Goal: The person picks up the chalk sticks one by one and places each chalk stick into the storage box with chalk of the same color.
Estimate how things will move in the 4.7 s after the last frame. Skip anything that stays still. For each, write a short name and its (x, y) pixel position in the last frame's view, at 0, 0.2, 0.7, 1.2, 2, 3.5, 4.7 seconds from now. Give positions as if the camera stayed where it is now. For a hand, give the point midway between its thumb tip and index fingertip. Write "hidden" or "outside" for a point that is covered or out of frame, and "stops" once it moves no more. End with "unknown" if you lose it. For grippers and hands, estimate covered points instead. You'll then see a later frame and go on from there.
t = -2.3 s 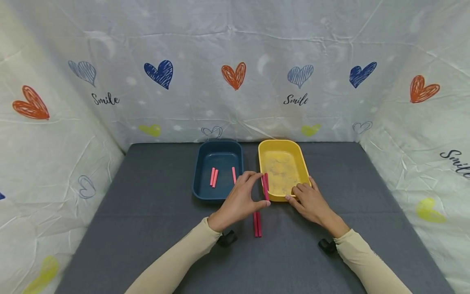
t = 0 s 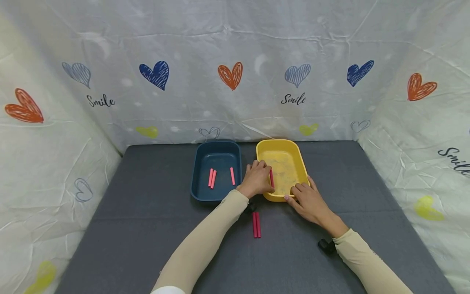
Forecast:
left hand: (258, 178) (258, 179) (258, 178) (259, 175) (255, 182) (243, 207) (242, 221)

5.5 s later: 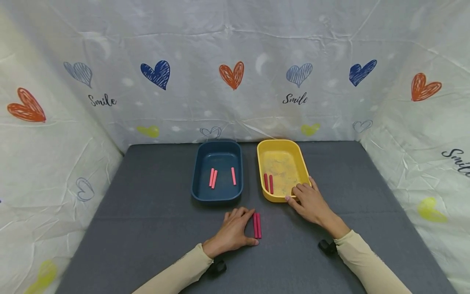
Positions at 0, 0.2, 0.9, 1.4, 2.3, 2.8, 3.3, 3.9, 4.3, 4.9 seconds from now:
dark pink chalk stick: (256, 225) (255, 225) (254, 226) (250, 222) (253, 210) (257, 198) (268, 187) (276, 178) (276, 175) (276, 173)
left hand: (243, 223) (242, 223) (241, 223) (238, 221) (240, 209) (245, 198) (255, 188) (262, 178) (262, 174) (263, 173)

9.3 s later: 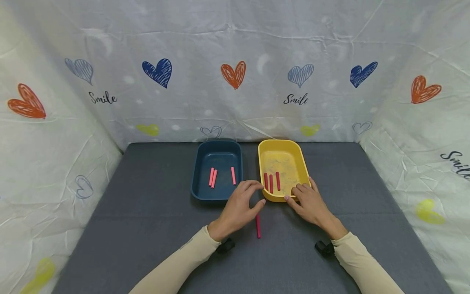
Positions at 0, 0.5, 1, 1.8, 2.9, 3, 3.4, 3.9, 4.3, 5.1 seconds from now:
dark pink chalk stick: (258, 225) (258, 225) (258, 225) (258, 225) (258, 225) (258, 225) (258, 225) (260, 222) (260, 216) (267, 198)
left hand: (250, 193) (248, 204) (246, 211) (243, 219) (244, 224) (244, 224) (245, 224) (246, 221) (247, 214) (253, 197)

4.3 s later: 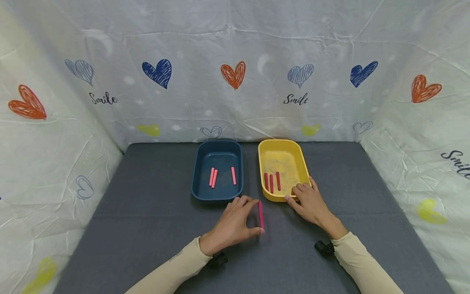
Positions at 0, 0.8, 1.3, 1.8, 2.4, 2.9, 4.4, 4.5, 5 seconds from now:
dark pink chalk stick: (261, 216) (267, 198) (272, 188) (276, 182) (280, 176) stops
left hand: (247, 215) (253, 197) (258, 188) (262, 181) (266, 176) (267, 172) (268, 174) stops

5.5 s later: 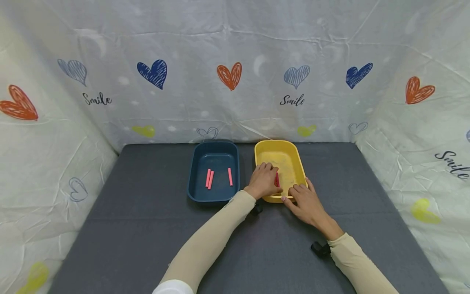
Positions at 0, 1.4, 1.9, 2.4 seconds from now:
dark pink chalk stick: (278, 180) (293, 182) stops
left hand: (265, 179) (259, 181) (256, 188) (248, 195)

